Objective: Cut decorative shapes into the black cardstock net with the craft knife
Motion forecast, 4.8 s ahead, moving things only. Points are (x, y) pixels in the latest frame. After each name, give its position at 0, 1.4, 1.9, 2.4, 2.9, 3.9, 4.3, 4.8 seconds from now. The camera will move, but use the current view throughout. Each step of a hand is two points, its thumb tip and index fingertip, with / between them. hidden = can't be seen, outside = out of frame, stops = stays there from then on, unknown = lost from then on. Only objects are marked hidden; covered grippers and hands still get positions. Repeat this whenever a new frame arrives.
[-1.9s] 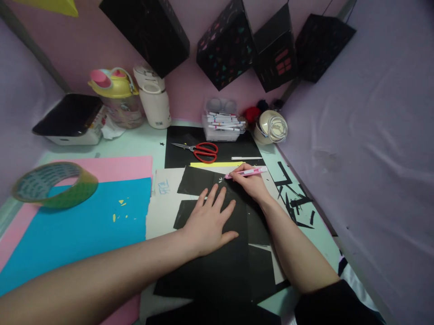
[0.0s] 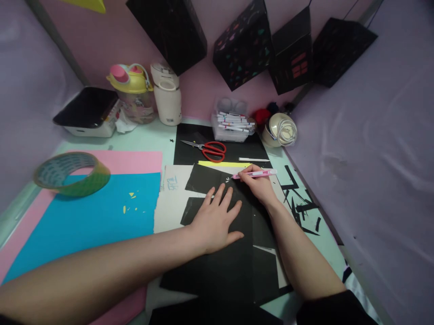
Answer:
pink craft knife: (254, 173) (254, 173) (255, 173) (258, 173) (254, 180) (250, 190) stops
right hand: (239, 172)/(242, 176) (240, 172)/(243, 175) (240, 172)/(243, 175) (244, 169)/(247, 172) (240, 173)/(240, 179) (233, 179)/(235, 184) stops

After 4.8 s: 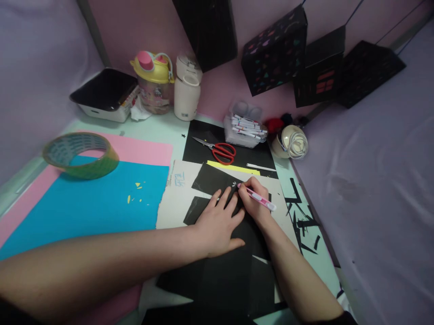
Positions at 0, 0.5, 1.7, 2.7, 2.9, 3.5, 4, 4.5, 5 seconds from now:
pink craft knife: (258, 197) (259, 195) (255, 198) (260, 194) (261, 193) (260, 192) (263, 188) (262, 172) (261, 174)
right hand: (241, 186)/(244, 192) (243, 184)/(244, 189) (240, 186)/(241, 190) (244, 182)/(246, 189) (244, 183)/(245, 189) (244, 183)/(245, 189) (246, 181)/(247, 185) (245, 174)/(243, 171) unknown

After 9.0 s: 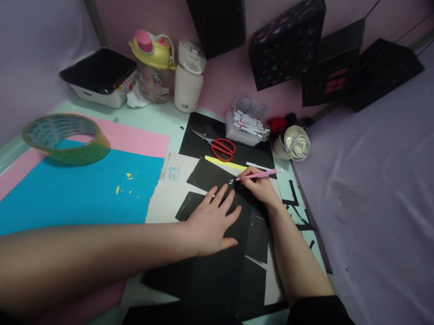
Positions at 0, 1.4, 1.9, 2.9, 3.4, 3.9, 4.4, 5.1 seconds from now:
pink craft knife: (259, 175) (260, 181) (258, 181) (259, 184) stops

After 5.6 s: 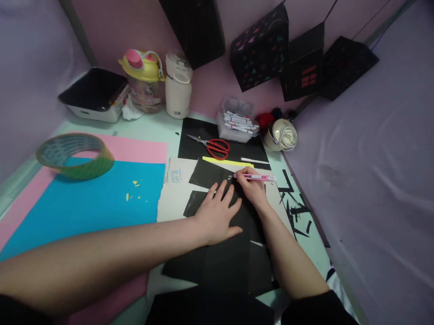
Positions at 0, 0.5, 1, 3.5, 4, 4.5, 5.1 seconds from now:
pink craft knife: (255, 177) (256, 175) (260, 176) (268, 174) (306, 177) (284, 176) (267, 178)
black cardstock net: (224, 240) (224, 240) (227, 233) (242, 242) (233, 240) (228, 236) (227, 238)
right hand: (239, 173)/(237, 178) (240, 172)/(243, 174) (245, 170)/(245, 173) (250, 174)/(258, 173) (292, 165)/(305, 167) (263, 173)/(270, 170) (255, 170)/(248, 173)

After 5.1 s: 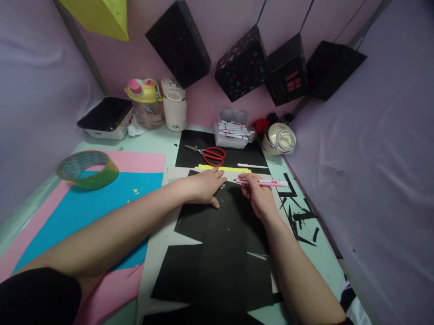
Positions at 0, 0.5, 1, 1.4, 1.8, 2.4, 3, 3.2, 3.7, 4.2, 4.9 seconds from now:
pink craft knife: (259, 182) (264, 179) (246, 189) (245, 191) (244, 193) (242, 197) (239, 201) (238, 203) (238, 203) (243, 199) (242, 199)
right hand: (246, 175)/(240, 178) (238, 177)/(237, 177) (230, 185)/(236, 190) (229, 186)/(235, 191) (228, 186)/(234, 192) (227, 187)/(232, 192) (226, 189)/(230, 194) (226, 189)/(230, 196) (227, 190)/(231, 198) (228, 188)/(233, 194) (227, 188)/(232, 194)

